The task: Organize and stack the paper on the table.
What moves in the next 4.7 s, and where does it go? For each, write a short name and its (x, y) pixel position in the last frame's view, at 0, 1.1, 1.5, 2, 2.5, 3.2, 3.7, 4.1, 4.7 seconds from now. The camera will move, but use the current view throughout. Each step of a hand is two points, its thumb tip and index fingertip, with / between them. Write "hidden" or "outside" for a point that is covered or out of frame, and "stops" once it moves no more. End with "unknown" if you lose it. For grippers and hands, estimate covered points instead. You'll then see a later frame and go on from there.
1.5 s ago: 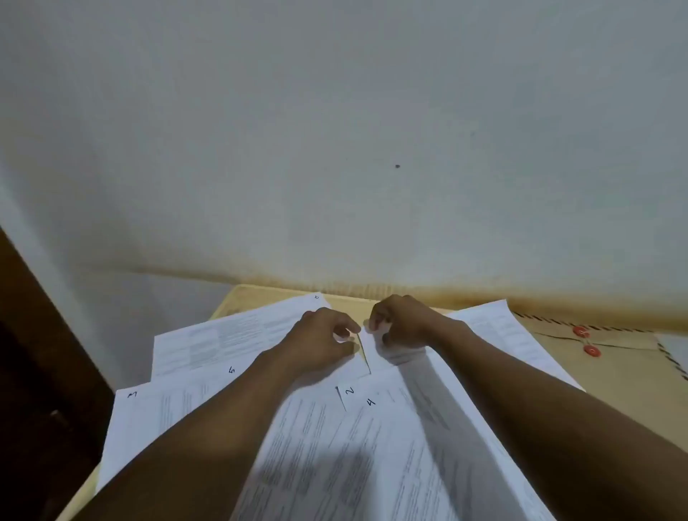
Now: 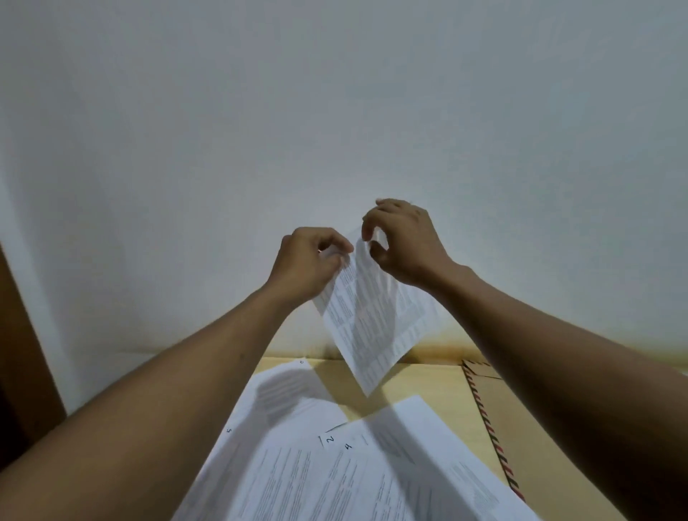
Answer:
printed sheet marked 1: (374, 306) (270, 471) outside outside (307, 506) (321, 370) (314, 382) (270, 439) outside
printed sheet marked 2: (414, 435) (414, 435) (414, 435) (405, 461) (418, 431) (398, 302) (401, 336) (376, 398) hidden
left hand: (340, 257)/(353, 251) (260, 349)/(258, 330) (271, 449)/(270, 430) (285, 443)/(286, 425) (308, 406)/(311, 389) (319, 253)/(319, 234) (309, 250)/(310, 236) (274, 326)/(274, 308) (254, 425)/(255, 407)
right hand: (373, 246)/(367, 238) (333, 359)/(331, 350) (354, 417)/(340, 415) (362, 424)/(342, 423) (375, 346)/(358, 343) (383, 241)/(374, 230) (362, 256)/(358, 248) (320, 321)/(318, 311) (305, 414)/(299, 417)

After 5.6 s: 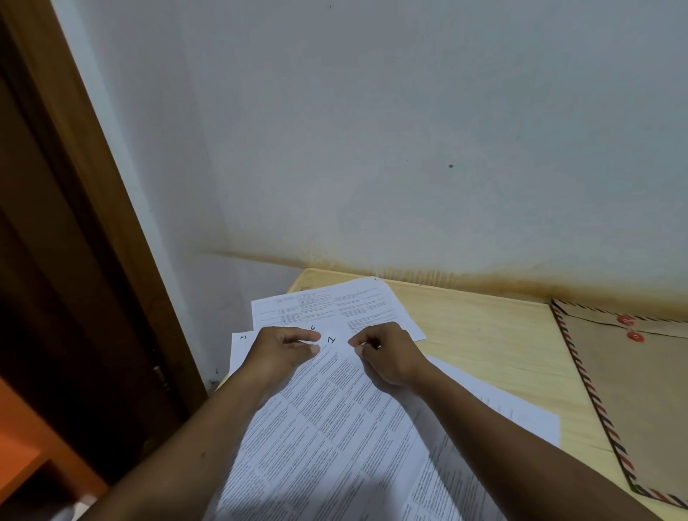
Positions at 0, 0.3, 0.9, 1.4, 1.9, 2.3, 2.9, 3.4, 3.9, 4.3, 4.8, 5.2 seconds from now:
printed sheet marked 1: (320, 435) (321, 436) (316, 433) (319, 415) (312, 406) (266, 424) (227, 434) (228, 423) (245, 392) (271, 347) (306, 267) (345, 287)
printed sheet marked 3: (241, 352) (241, 352) (241, 352) hidden hidden hidden (229, 336) (236, 328) (282, 303) (304, 242) (394, 190) (489, 257)
left hand: (319, 350)/(320, 340) (319, 347)/(321, 341) (309, 346)/(308, 336) (316, 327)/(320, 309) (309, 317)/(319, 289) (256, 338)/(266, 312) (196, 368)/(209, 344) (207, 358)/(217, 334) (235, 321)/(246, 298) (262, 266)/(273, 240) (291, 175)/(305, 146) (351, 191)/(362, 164)
right hand: (362, 344)/(353, 346) (363, 345)/(355, 348) (358, 340)/(344, 339) (374, 324)/(354, 309) (367, 305)/(351, 291) (337, 327)/(304, 310) (271, 339)/(256, 320) (280, 327)/(261, 316) (303, 265)/(279, 262) (337, 207)/(311, 197) (389, 154)/(373, 141) (418, 202)/(408, 191)

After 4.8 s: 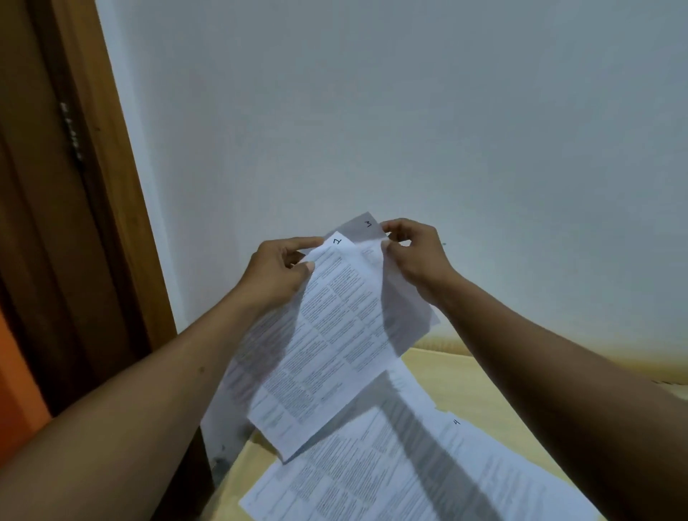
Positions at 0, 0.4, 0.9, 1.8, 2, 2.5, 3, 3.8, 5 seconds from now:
printed sheet marked 1: (323, 338) (356, 356) (354, 407) (352, 452) (353, 455) (355, 444) (351, 445) (319, 467) (324, 504)
printed sheet marked 3: (392, 285) (448, 335) hidden hidden hidden hidden hidden hidden hidden
left hand: (310, 262)/(321, 239) (359, 273)/(367, 251) (361, 305)/(366, 285) (356, 372)/(362, 349) (354, 370)/(360, 347) (347, 359)/(347, 337) (334, 355)/(344, 331) (311, 389)/(320, 366) (320, 425)/(328, 407)
right hand: (389, 242)/(376, 233) (416, 280)/(407, 271) (412, 319)/(408, 305) (408, 366)/(389, 360) (404, 363)/(392, 357) (439, 383)/(425, 366) (439, 383)/(431, 358) (403, 401)/(391, 391) (373, 418)/(363, 417)

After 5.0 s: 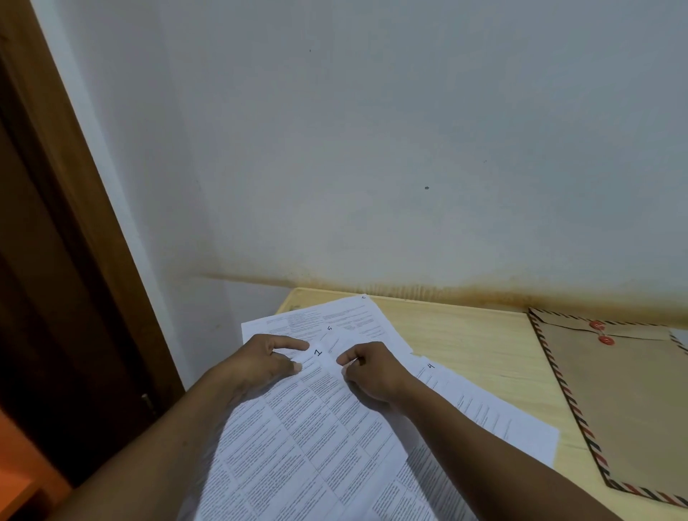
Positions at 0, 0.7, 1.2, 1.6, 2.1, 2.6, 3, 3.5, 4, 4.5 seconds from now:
printed sheet marked 1: (301, 446) (301, 440) (312, 441) (360, 439) (375, 445) (366, 448) (370, 454) (379, 446) (390, 426) (397, 416)
printed sheet marked 4: (473, 446) (473, 446) (473, 446) (473, 446) (499, 465) (497, 468) (499, 475) (506, 449) (496, 420) (507, 389)
left hand: (296, 374)/(305, 356) (292, 366)/(299, 348) (306, 363)/(314, 345) (354, 358)/(362, 341) (374, 366)/(382, 350) (362, 366)/(371, 350) (365, 373)/(376, 358) (374, 365)/(383, 348) (386, 343)/(390, 324) (393, 330)/(395, 308)
right hand: (350, 365)/(341, 364) (352, 357)/(335, 356) (366, 350)/(353, 349) (445, 376)/(439, 352) (445, 376)/(439, 353) (435, 384)/(439, 356) (432, 384)/(442, 355) (441, 366)/(438, 346) (449, 325)/(438, 319) (448, 324)/(446, 316)

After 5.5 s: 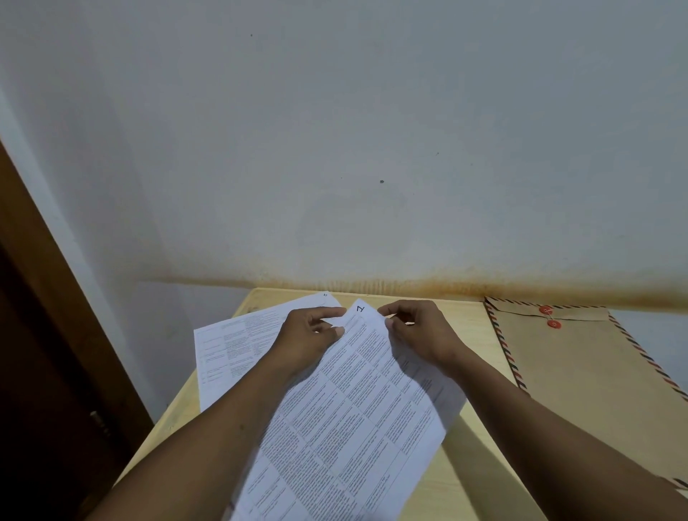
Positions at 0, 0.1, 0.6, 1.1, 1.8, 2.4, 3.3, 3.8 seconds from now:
printed sheet marked 1: (346, 414) (342, 414) (339, 405) (332, 395) (259, 428) (263, 442) (298, 409) (323, 409)
printed sheet marked 5: hidden hidden (265, 505) (265, 505) (333, 362) (321, 353) (354, 323) hidden
left hand: (342, 331)/(344, 313) (336, 323)/(339, 306) (331, 317)/(332, 295) (311, 315)/(314, 288) (246, 358)/(257, 336) (252, 377)/(262, 355) (295, 330)/(300, 303) (319, 325)/(327, 300)
right hand: (390, 320)/(378, 317) (398, 313)/(388, 311) (427, 341)/(415, 323) (419, 344)/(417, 319) (365, 338)/(362, 327) (344, 365)/(340, 336) (374, 335)/(375, 337) (376, 326)/(383, 347)

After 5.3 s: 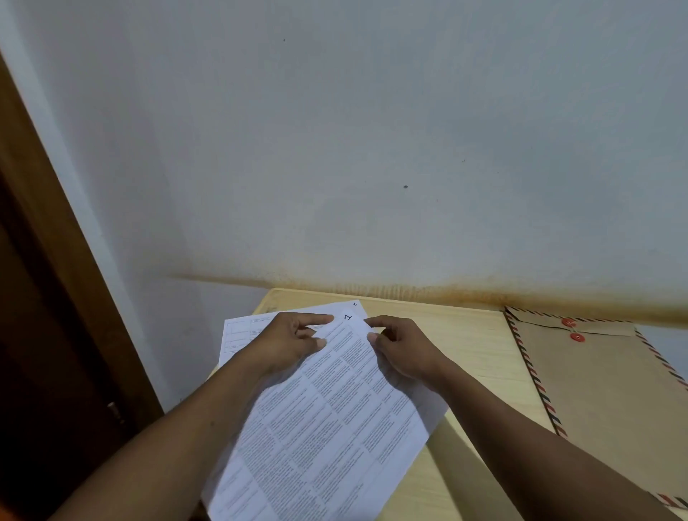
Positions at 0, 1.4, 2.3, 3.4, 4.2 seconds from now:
printed sheet marked 1: (328, 419) (326, 420) (359, 409) (367, 411) (366, 393)
printed sheet marked 6: (258, 331) (381, 339) (418, 318) hidden hidden
left hand: (326, 348)/(335, 322) (325, 346)/(338, 323) (354, 331)/(360, 302) (364, 329)/(375, 311) (347, 311)/(356, 288)
right hand: (373, 332)/(359, 327) (397, 368)/(391, 344) (412, 332)/(406, 322) (426, 334)/(405, 328) (452, 351)/(456, 323)

